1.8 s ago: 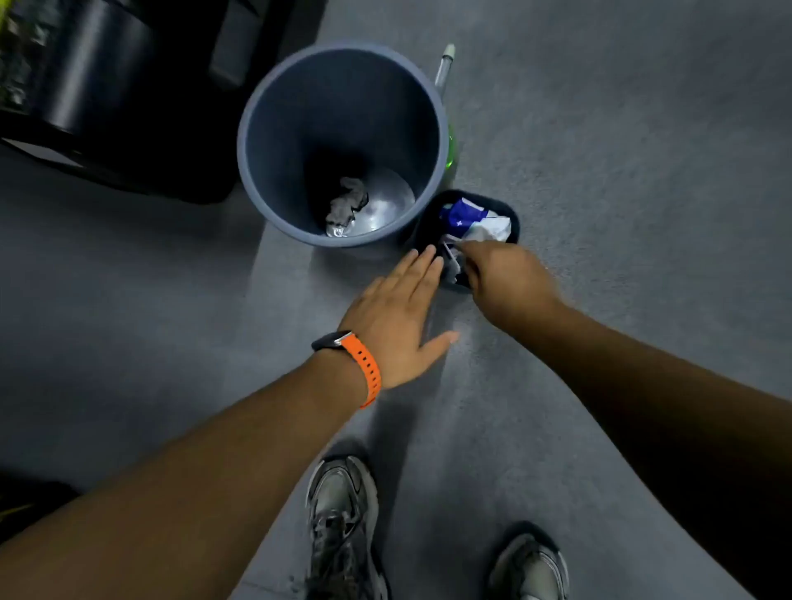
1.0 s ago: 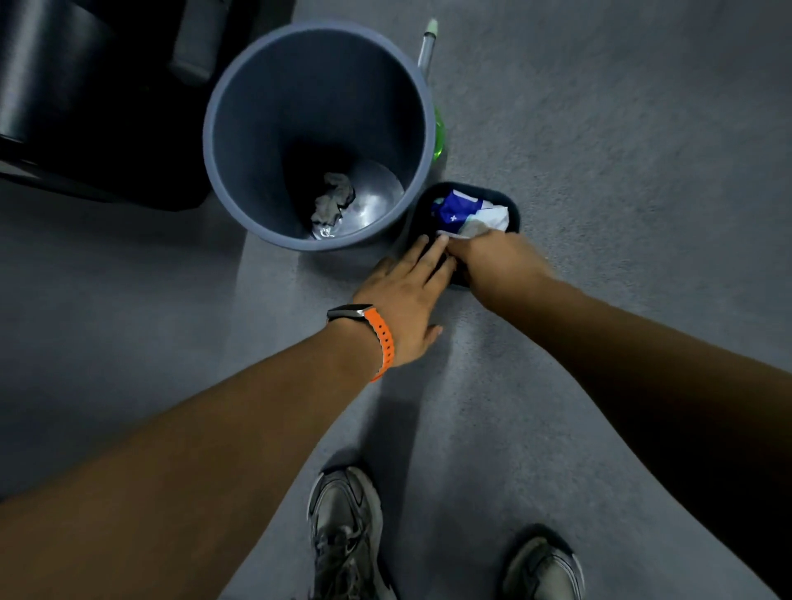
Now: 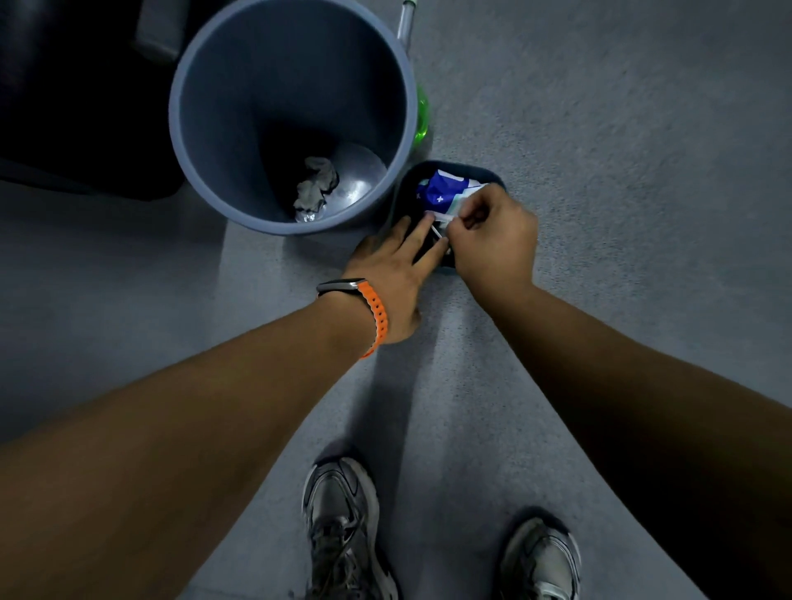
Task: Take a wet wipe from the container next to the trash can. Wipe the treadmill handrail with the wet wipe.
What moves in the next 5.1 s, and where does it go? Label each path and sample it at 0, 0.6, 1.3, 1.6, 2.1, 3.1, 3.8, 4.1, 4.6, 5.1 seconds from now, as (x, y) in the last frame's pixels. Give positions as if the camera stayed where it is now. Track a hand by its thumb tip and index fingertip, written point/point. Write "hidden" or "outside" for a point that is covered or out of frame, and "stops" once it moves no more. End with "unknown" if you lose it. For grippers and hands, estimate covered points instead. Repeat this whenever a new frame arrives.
white wet wipe: (445, 221) (474, 233) (467, 296) (454, 273) (503, 159) hidden hidden hidden hidden hidden
left hand: (416, 308)/(443, 227) (415, 306)/(448, 227) (422, 312)/(447, 229) (417, 312)/(449, 227) (432, 300)/(451, 212) unknown
right hand: (461, 220)/(462, 215) (520, 242)/(522, 219) (458, 235)/(486, 235) (449, 235)/(464, 245) (537, 188)/(510, 201) unknown

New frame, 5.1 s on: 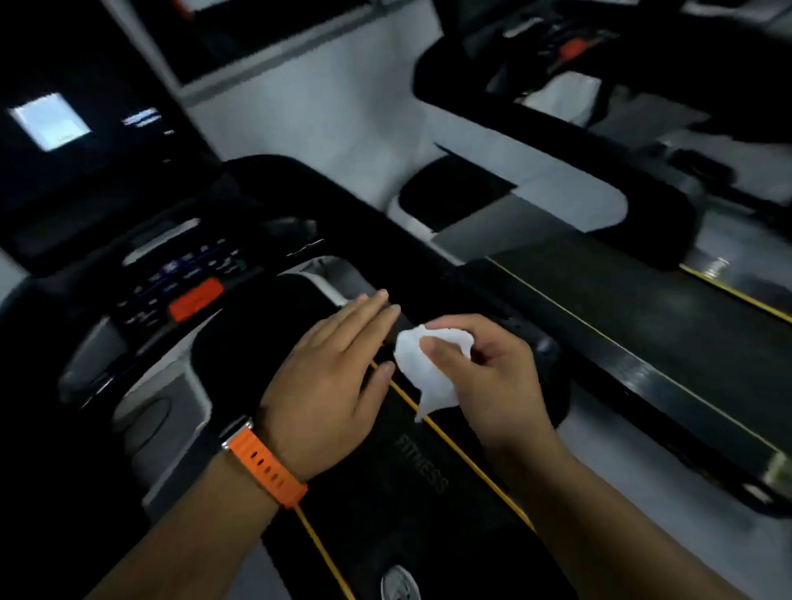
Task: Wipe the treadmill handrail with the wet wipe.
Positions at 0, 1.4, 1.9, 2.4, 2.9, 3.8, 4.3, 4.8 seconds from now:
white wet wipe: (428, 364) (553, 350) (558, 366) (545, 368) (536, 378) (556, 376) (563, 389) (568, 389)
left hand: (396, 357)/(400, 300) (522, 350)/(541, 341) (525, 353)/(544, 345) (527, 353)/(545, 345) (528, 352)/(547, 345) (531, 353)/(551, 345) (543, 361)/(557, 358) (542, 361)/(558, 362)
right hand: (438, 338)/(434, 333) (553, 357)/(559, 347) (559, 387)/(568, 358) (546, 378)/(559, 365) (531, 391)/(550, 368) (557, 381)/(571, 367) (562, 398)/(572, 380) (568, 396)/(574, 383)

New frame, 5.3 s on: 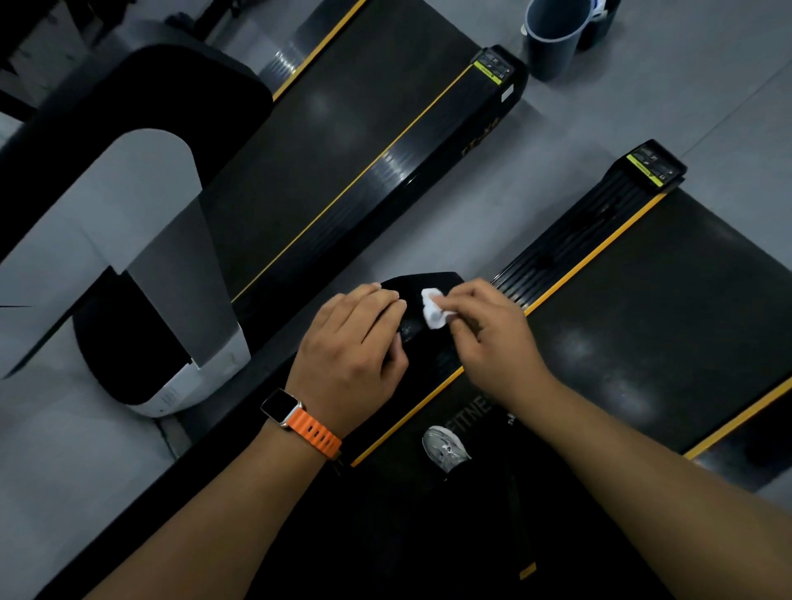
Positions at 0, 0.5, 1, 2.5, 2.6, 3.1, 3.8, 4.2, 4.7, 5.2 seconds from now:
white wet wipe: (434, 308) (441, 317) (432, 309) (440, 298) (449, 296) (437, 272) (456, 291) (444, 294) (450, 271) (463, 288)
right hand: (457, 317)/(435, 301) (453, 322)/(442, 314) (437, 315)/(433, 311) (459, 309)/(444, 299) (459, 310)/(444, 299) (442, 276)/(432, 274) (466, 304)/(454, 299) (460, 305)/(448, 300) (449, 268)/(447, 274) (469, 298)/(458, 292)

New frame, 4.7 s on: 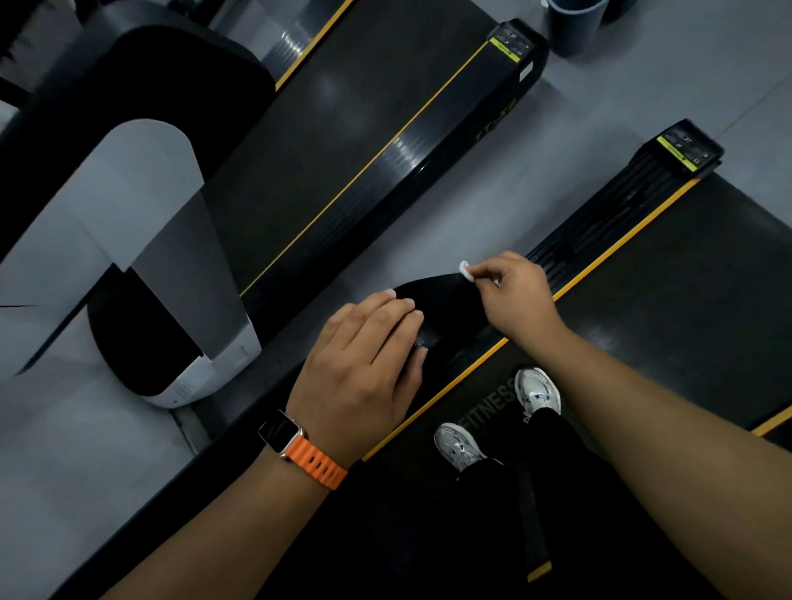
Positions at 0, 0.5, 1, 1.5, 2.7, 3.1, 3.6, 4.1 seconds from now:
white wet wipe: (467, 271) (480, 290) (489, 299) (481, 290) (483, 304) (454, 273) (453, 275) (440, 272)
left hand: (411, 339)/(407, 308) (411, 339)/(405, 310) (435, 332)/(426, 308) (467, 325)/(448, 322) stops
right hand: (466, 268)/(463, 275) (488, 301)/(476, 295) (494, 310)/(480, 303) (490, 298)/(480, 294) (500, 314)/(487, 307) (470, 272)/(458, 272) (465, 282)/(450, 276) (457, 286)/(439, 280)

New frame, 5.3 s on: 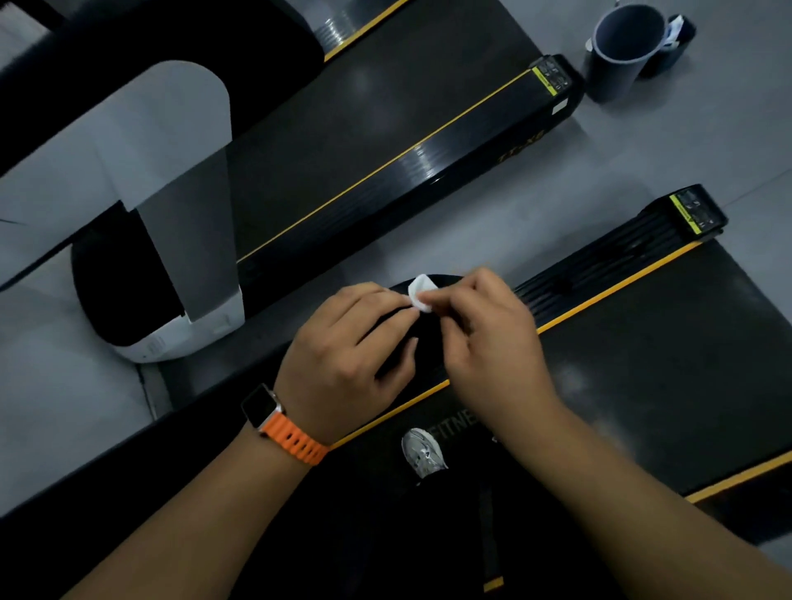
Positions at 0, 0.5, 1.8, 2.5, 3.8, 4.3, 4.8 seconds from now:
white wet wipe: (422, 292) (394, 277) (365, 298) (365, 355) (360, 347) (361, 321) (308, 321)
left hand: (402, 325)/(403, 305) (354, 344)/(354, 322) (358, 347)/(357, 328) (340, 358)/(343, 350) (313, 374)/(316, 353) (295, 381)/(297, 364) (281, 389)/(280, 369)
right hand: (453, 306)/(432, 291) (425, 293)/(409, 274) (391, 331)/(374, 300) (381, 373)/(375, 349) (392, 396)/(367, 367) (360, 347)/(354, 337) (330, 344)/(319, 330)

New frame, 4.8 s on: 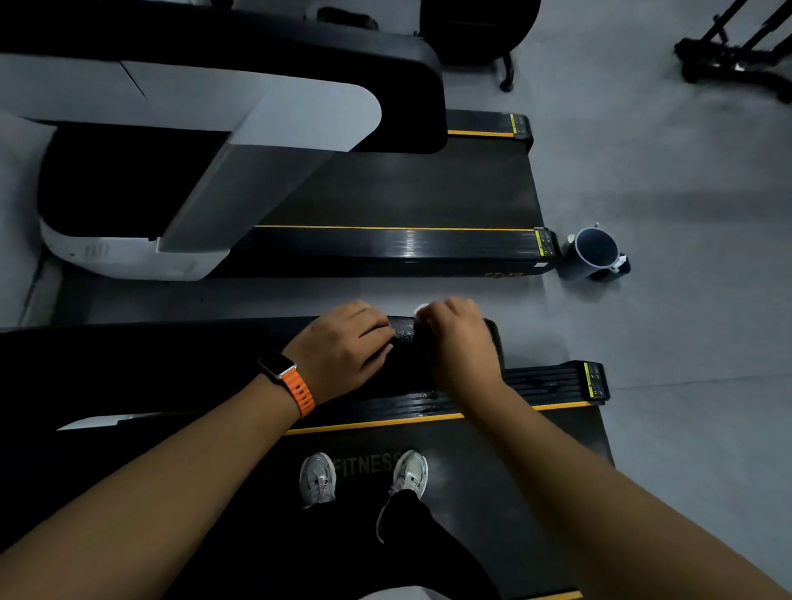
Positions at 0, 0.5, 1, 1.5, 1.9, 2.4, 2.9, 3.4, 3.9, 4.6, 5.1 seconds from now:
white wet wipe: (422, 309) (422, 340) (396, 346) (384, 314) (381, 326) (376, 355) (353, 348) (484, 372) (430, 355) (377, 334) (364, 324)
left hand: (388, 342)/(389, 330) (389, 340)/(389, 332) (360, 345)/(364, 335) (345, 346)/(352, 335) (346, 343)/(351, 331) (344, 343)/(349, 331) (344, 342)/(345, 331) (343, 343)/(344, 334) (343, 342)/(344, 333) (296, 341)/(299, 328) (294, 343)/(301, 330)
right hand: (427, 331)/(426, 319) (425, 382)/(416, 346) (406, 388)/(401, 353) (384, 339)/(381, 324) (396, 358)/(392, 329) (384, 391)/(381, 366) (376, 383)/(366, 361) (488, 366)/(489, 366) (420, 369)/(419, 356) (377, 357)/(371, 333) (364, 341)/(365, 317)

